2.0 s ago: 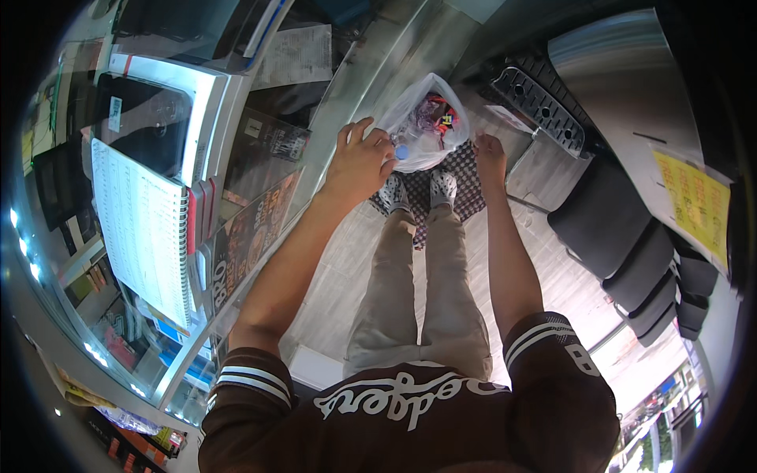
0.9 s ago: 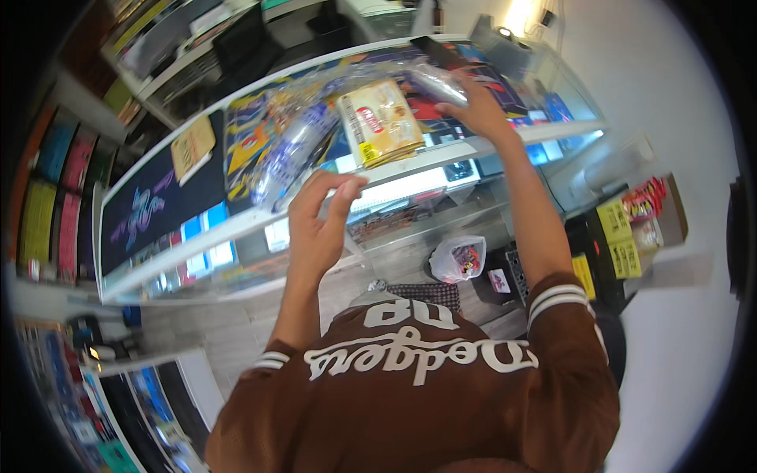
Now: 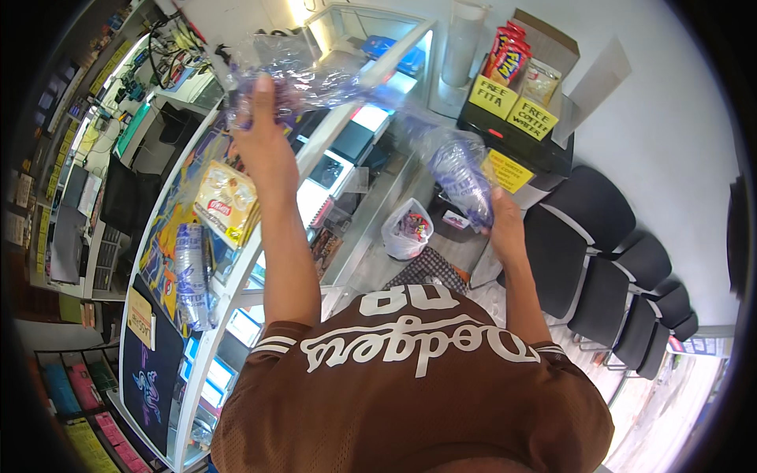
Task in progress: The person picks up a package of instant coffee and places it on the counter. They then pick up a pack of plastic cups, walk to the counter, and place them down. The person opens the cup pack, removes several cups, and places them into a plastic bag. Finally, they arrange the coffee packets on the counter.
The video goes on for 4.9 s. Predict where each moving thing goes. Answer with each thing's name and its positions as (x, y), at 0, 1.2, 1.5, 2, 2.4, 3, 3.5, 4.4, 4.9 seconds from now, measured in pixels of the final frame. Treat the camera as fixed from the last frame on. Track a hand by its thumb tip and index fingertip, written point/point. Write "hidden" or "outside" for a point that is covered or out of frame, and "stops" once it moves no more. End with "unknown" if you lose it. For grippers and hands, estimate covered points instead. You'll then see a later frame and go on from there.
short stack of clear plastic cups: (461, 180) (425, 197) (438, 229) (444, 214) (480, 243) (455, 253) (442, 243) (378, 288) (369, 273)
clear plastic cup wrapper with blue print: (390, 115) (500, 169) (520, 198) (513, 218) (476, 264) (466, 268) (470, 261) (415, 217) (420, 224)
left hand: (254, 85)/(271, 83) (413, 203)/(429, 200) (426, 203)/(459, 217) (435, 205)/(465, 217) (453, 210)/(470, 213) (436, 233)/(446, 233) (426, 218)/(445, 223) (362, 261)/(387, 257) (361, 242)/(374, 248)
right hand: (498, 188)/(482, 192) (529, 92)/(532, 97) (536, 70)/(568, 109) (582, 123)/(581, 144) (461, 274)/(480, 254) (478, 277)/(481, 271) (477, 252)/(476, 246) (419, 221)/(426, 214) (401, 230)/(404, 227)

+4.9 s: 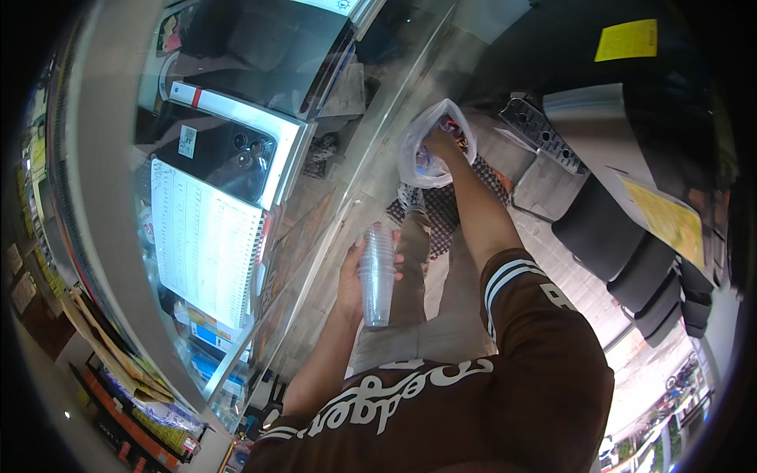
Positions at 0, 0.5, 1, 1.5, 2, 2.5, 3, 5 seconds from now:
clear plastic cup wrapper with blue print: (444, 130) (430, 154) stops
pack of plastic cups in a blue-printed sleeve: (166, 414) (166, 414) (166, 414) (166, 414) (166, 414) (161, 415) outside (541, 291)
right hand: (417, 143)/(420, 135) (488, 243)/(488, 229) (573, 236)/(570, 222) (593, 221)/(587, 200) (569, 214)/(561, 192) (287, 421)/(263, 364) outside/(177, 413) (635, 227)/(592, 205)

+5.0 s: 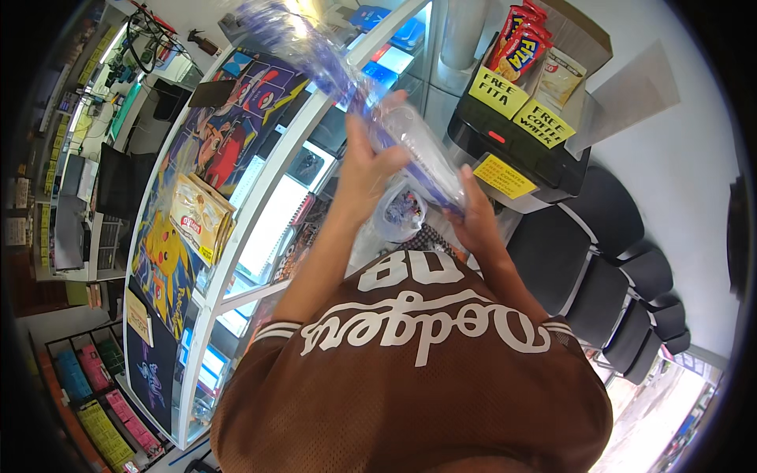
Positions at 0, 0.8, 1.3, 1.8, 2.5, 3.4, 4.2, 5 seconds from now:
pack of plastic cups in a blue-printed sleeve: (396, 136) (356, 100) (388, 77) (394, 79) (337, 82) (254, 147) (363, 162) (381, 158)
left hand: (393, 132)/(377, 90) (427, 151)/(384, 114) (426, 113)/(366, 91) (427, 84)/(338, 65) (375, 100)/(326, 84) (213, 133)/(230, 105) (383, 153)/(350, 113) (306, 119)/(324, 120)
right hand: (469, 172)/(452, 171) (436, 119)/(418, 127) (424, 111)/(403, 125) (415, 122)/(397, 138) (401, 130)/(378, 131) (359, 194)/(369, 162) (373, 199)/(376, 158) (417, 201)/(417, 145)

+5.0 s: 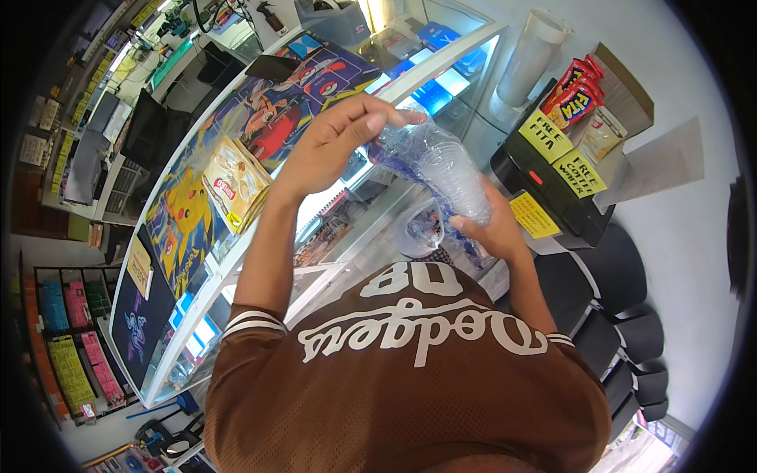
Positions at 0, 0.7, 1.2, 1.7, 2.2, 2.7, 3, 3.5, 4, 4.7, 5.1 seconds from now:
pack of plastic cups in a blue-printed sleeve: (440, 175) (447, 213) (433, 246) (430, 200) (450, 184) (484, 186) (495, 181) (502, 194) (492, 186) (498, 187) (488, 183)
tall stack of clear plastic cups: hidden hidden hidden (397, 180) (433, 162) (446, 55) outside (531, 10) (537, 14) (552, 37) (540, 34)
left hand: (380, 121)/(394, 126) (423, 189)/(442, 180) (409, 223)/(422, 213) (386, 159)/(397, 146) (420, 150)/(438, 130) (412, 37)/(438, 15) outside outside outside (551, 25)/(540, 20) (539, 24)/(531, 20)
right hand: (454, 223)/(463, 171) (467, 257)/(465, 197) (443, 283)/(426, 213) (482, 264)/(481, 204) (500, 247)/(499, 205) (526, 249)/(511, 209) (533, 252)/(513, 214) (534, 272)/(523, 235) (529, 264)/(519, 229) (530, 263)/(521, 229) (521, 262)/(513, 228)

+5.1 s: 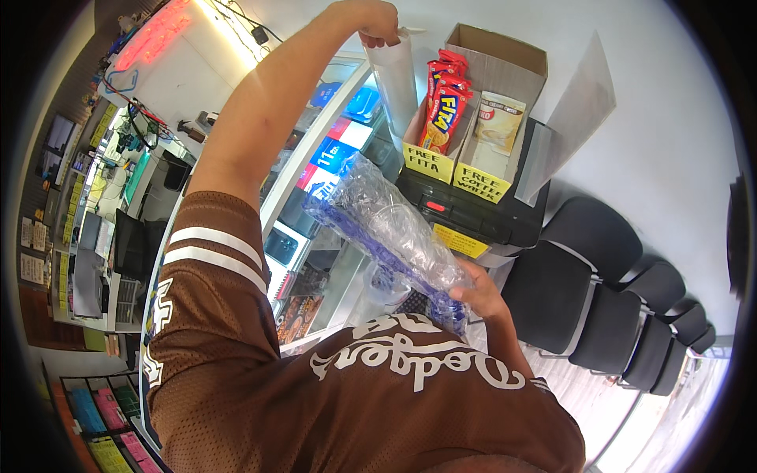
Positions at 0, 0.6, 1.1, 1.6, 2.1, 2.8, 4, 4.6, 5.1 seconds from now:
pack of plastic cups in a blue-printed sleeve: (393, 231) (395, 224) (396, 242) (356, 260) (292, 267) (252, 322) outside outside outside
tall stack of clear plastic cups: (388, 57) (387, 75) (387, 75) (387, 75) hidden hidden hidden hidden hidden
left hand: (390, 45)/(385, 44) (370, 24)/(374, 15) (397, 61)/(397, 46) (282, 236)/(288, 214) (212, 252)/(225, 228) (181, 284)/(167, 232) outside outside outside
right hand: (449, 295)/(439, 260) (445, 286)/(433, 252) (442, 302)/(435, 268) (424, 296)/(425, 267) (354, 313)/(350, 267) (225, 265)/(234, 244) outside outside outside

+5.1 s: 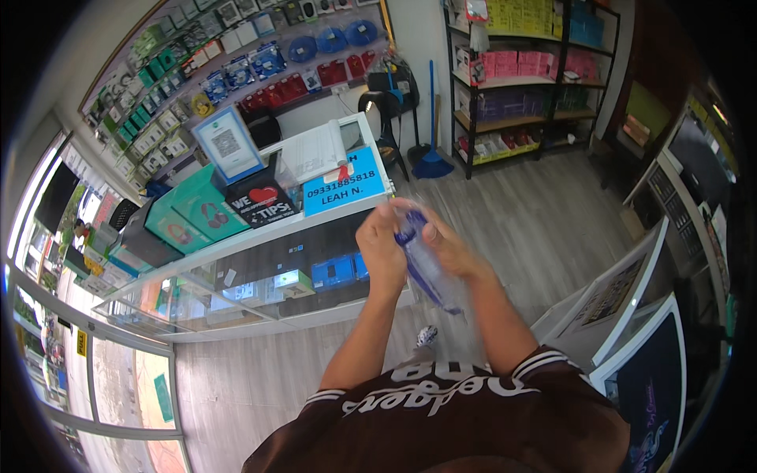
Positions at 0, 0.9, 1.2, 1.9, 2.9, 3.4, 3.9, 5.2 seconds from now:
pack of plastic cups in a blue-printed sleeve: (428, 260) (453, 99) (423, 99) (331, 84) (197, 163) (157, 192) (141, 207) hidden
left hand: (380, 195)/(395, 223) (451, 85)/(438, 87) (424, 81)/(414, 92) (326, 78)/(327, 87) (188, 161)/(189, 164) (151, 190)/(151, 197) (134, 211)/(139, 214) (165, 210)/(169, 210)
right hand: (419, 223)/(405, 202) (450, 107)/(448, 92) (416, 98)/(417, 93) (328, 78)/(327, 79) (205, 157)/(205, 164) (163, 187)/(163, 192) (146, 200)/(148, 202) (154, 206)/(158, 207)

